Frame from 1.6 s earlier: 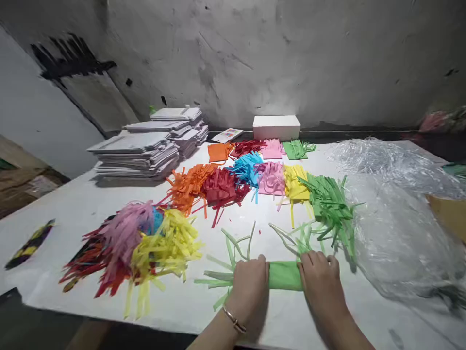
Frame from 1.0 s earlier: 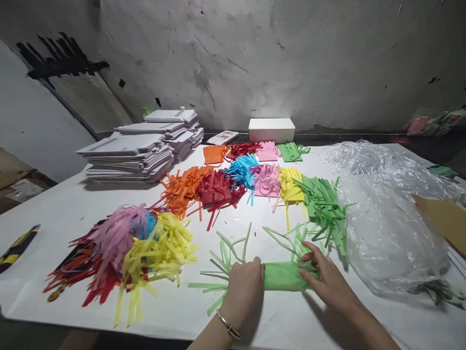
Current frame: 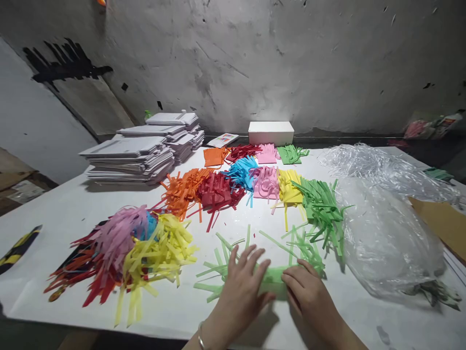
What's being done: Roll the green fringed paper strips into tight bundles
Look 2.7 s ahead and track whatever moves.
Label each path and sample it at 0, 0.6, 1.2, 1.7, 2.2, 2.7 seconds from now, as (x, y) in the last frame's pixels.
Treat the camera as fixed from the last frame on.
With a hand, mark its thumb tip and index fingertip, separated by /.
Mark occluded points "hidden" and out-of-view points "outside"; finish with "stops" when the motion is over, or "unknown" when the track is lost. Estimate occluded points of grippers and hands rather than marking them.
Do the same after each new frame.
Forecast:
green fringed paper sheet: (275, 282) (272, 290) (272, 286) (272, 297) (275, 293) (273, 305)
left hand: (271, 283)/(271, 263) (252, 293)/(259, 302) (260, 293)/(265, 295) (262, 299)/(267, 306) (253, 296)/(261, 296) (268, 306)/(269, 311)
right hand: (290, 281)/(279, 281) (294, 284)/(291, 292) (285, 291)/(278, 300) (289, 294)/(284, 304) (293, 281)/(287, 284) (284, 303)/(280, 311)

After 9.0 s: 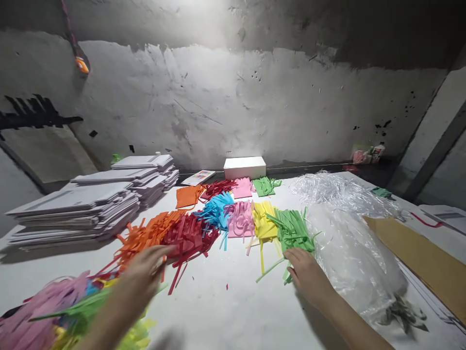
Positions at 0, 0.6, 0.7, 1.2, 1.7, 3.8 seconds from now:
left hand: (168, 258)/(174, 250) (286, 246)/(288, 242) (283, 241)/(286, 239) (284, 240)/(286, 244) unknown
right hand: (290, 266)/(280, 255) (310, 259)/(305, 250) (310, 260)/(305, 251) (311, 260)/(304, 251) (308, 261)/(302, 249) unknown

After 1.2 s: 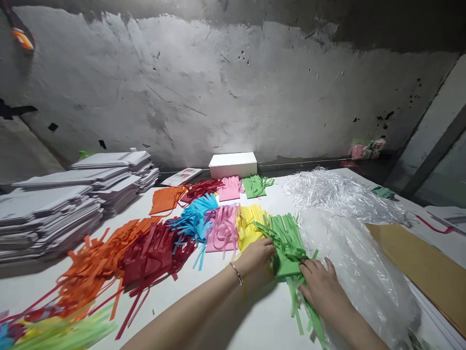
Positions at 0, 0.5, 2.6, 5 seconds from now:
stack of green fringed paper: (287, 247) (287, 245) (285, 243) (294, 220)

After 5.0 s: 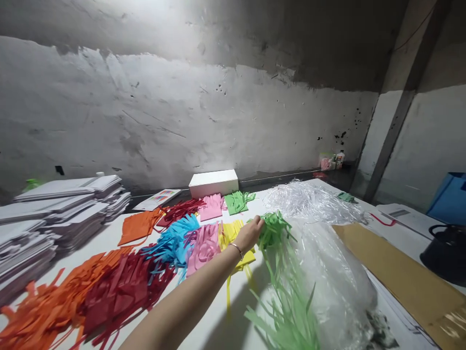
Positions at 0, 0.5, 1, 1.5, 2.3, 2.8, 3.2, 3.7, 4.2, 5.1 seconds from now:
stack of green fringed paper: (274, 231) (275, 247) stops
left hand: (266, 230)/(264, 225) (253, 342)/(255, 327) outside unknown

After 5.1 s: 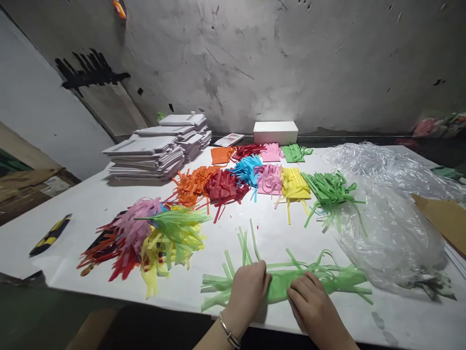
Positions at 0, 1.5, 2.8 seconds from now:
green fringed paper sheet: (282, 285) (287, 318) (288, 326)
left hand: (264, 274)/(265, 277) (274, 322)/(274, 330) (274, 318)/(277, 329)
right hand: (295, 291)/(287, 299) (301, 327)/(298, 333) (306, 330)/(301, 331)

